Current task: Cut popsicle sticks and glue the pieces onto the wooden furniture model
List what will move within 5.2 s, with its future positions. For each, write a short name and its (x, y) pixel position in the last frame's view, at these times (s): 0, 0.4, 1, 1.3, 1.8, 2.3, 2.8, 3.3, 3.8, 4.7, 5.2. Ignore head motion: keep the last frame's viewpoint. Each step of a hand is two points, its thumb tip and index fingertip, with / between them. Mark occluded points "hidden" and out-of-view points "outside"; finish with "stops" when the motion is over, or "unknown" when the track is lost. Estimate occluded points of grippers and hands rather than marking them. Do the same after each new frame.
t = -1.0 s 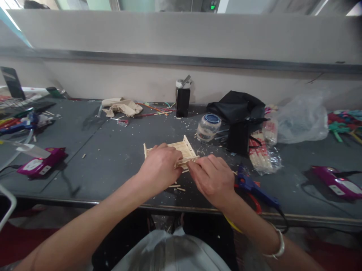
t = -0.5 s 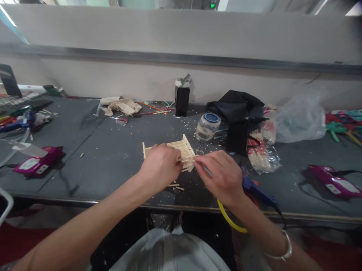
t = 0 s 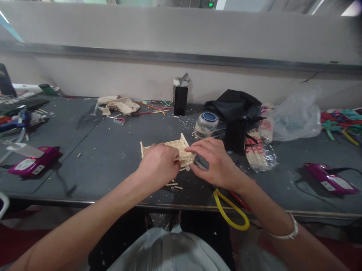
left hand: (175, 160)/(173, 166) (175, 161)/(174, 167) (175, 161)/(173, 166) (175, 161)/(173, 167) (175, 161)/(172, 168) (173, 162)/(172, 166) (174, 162)/(173, 166) (188, 159)/(181, 162) (183, 158)/(183, 161) (180, 240)/(168, 269) (185, 211)/(183, 208)
right hand: (192, 163)/(186, 152) (186, 160)/(184, 159) (185, 160)/(185, 160) (185, 160)/(184, 160) (185, 160)/(184, 161) (186, 161)/(183, 160) (184, 162)/(185, 159) (183, 162)/(184, 159) (187, 170)/(179, 147) (204, 249)/(210, 267) (201, 218)/(191, 209)

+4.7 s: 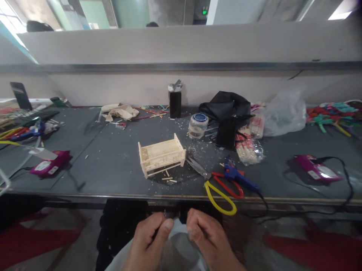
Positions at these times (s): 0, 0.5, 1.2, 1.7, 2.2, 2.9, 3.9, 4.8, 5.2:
left hand: (171, 219)/(161, 243) (174, 196)/(175, 195) (160, 192)/(160, 198) (156, 204)/(161, 218) (130, 229)/(125, 245) (178, 214)/(186, 219) (159, 212)/(161, 221) (155, 200)/(152, 214) (138, 210)/(133, 225)
right hand: (189, 224)/(196, 239) (189, 203)/(182, 196) (177, 165)/(176, 168) (153, 259)/(153, 261) (157, 177)/(154, 185) (182, 221)/(176, 221) (184, 196)/(175, 190) (184, 205)/(178, 190) (235, 182)/(230, 177)

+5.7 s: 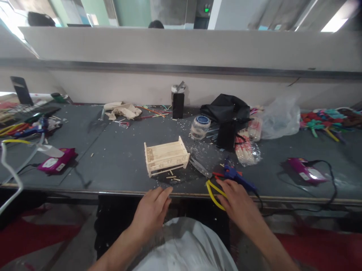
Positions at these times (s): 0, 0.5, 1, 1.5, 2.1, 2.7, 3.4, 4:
scissors with red and yellow handles: (212, 181) (216, 182) (218, 179) (208, 174) stops
short wooden stick piece: hidden hidden (152, 176) (155, 177) (152, 174) (186, 178) hidden hidden
thin wooden stick piece: hidden hidden hidden hidden hidden hidden (163, 170) (155, 166)
left hand: (168, 199)/(174, 190) (176, 186)/(177, 189) (151, 181)/(152, 181) (154, 179)/(155, 180) (151, 177)/(153, 178) (167, 182)/(169, 181) (149, 177)/(149, 167) (149, 170)/(156, 166)
right hand: (222, 193)/(217, 181) (227, 195)/(222, 175) (215, 190)/(216, 174) (207, 181)/(208, 175) (157, 180)/(154, 181) (188, 180)/(191, 186) (162, 172)/(160, 172) (158, 168)/(156, 167)

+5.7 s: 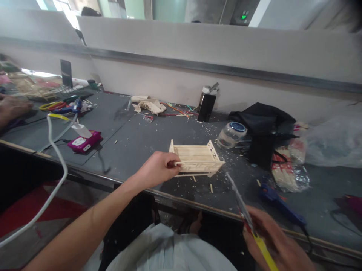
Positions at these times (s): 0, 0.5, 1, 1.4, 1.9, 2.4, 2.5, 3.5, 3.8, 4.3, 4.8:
scissors with red and yellow handles: hidden (223, 206) (220, 200) (220, 199) (220, 199) (231, 230) (232, 234) (234, 247) (232, 251) (229, 264) (264, 237)
thin wooden stick piece: (178, 163) (179, 163) (179, 163) (179, 163) (179, 163) (192, 186) (193, 188) (216, 217) (215, 221) (216, 235) (200, 197)
left hand: (178, 168)/(176, 172) (177, 168)/(175, 172) (177, 167)/(177, 172) (177, 167)/(178, 172) (178, 168)/(178, 171) (188, 193)/(188, 188) (193, 196)/(193, 193) (217, 223)/(220, 232) (215, 225)/(216, 237) (216, 239)/(217, 252) (203, 199)/(204, 202)

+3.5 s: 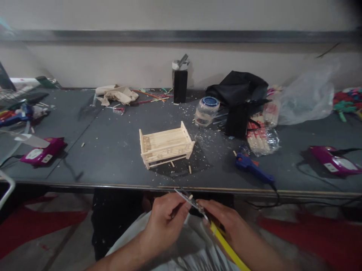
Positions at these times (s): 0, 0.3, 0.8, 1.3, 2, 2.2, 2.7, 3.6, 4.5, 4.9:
scissors with red and yellow handles: (208, 221) (209, 223) (210, 233) (238, 202) (228, 173) stops
thin wooden stick piece: (189, 199) (190, 202) (195, 213) (172, 184) (154, 174) (150, 172) (156, 159) (146, 155) (146, 162) (166, 192)
left hand: (189, 204)/(193, 212) (189, 206)/(192, 216) (194, 217)/(197, 227) (173, 186)/(177, 188) (154, 178)/(158, 174) (148, 175)/(153, 174) (142, 167)/(138, 156) (145, 156)/(149, 154) (141, 159)/(147, 152) (161, 197)/(168, 195)
right hand: (204, 222)/(190, 207) (206, 229)/(191, 217) (207, 235)/(194, 224) (228, 206)/(227, 189) (159, 175)/(158, 176) (155, 173)/(150, 174) (158, 161)/(157, 162) (148, 156)/(147, 157) (152, 159)/(150, 159) (175, 191)/(171, 192)

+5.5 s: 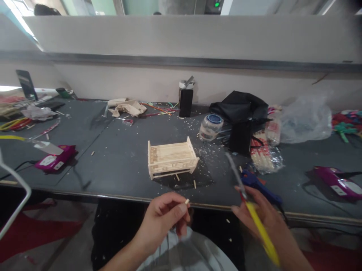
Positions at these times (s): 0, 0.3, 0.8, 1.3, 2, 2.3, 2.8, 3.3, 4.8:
scissors with red and yellow handles: (247, 199) (225, 231) (218, 241) (217, 239) (217, 243) (216, 240) (211, 237) (213, 237) (215, 244)
thin wooden stick piece: (187, 202) (190, 204) (191, 213) (189, 214) (187, 215) (186, 215) (186, 209) (186, 213) (185, 217)
left hand: (189, 204)/(189, 209) (189, 208)/(191, 206) (193, 220)/(191, 215) (190, 219)/(191, 218) (190, 230)/(191, 227) (185, 217)/(189, 221) (188, 213)/(186, 211) (189, 216)/(188, 216) (185, 221)/(185, 223)
right hand: (233, 206)/(234, 190) (221, 234)/(210, 208) (219, 243)/(201, 217) (222, 241)/(201, 217) (215, 245)/(198, 224) (213, 239)/(199, 218) (213, 235)/(197, 213) (215, 239)/(199, 218) (213, 243)/(197, 225)

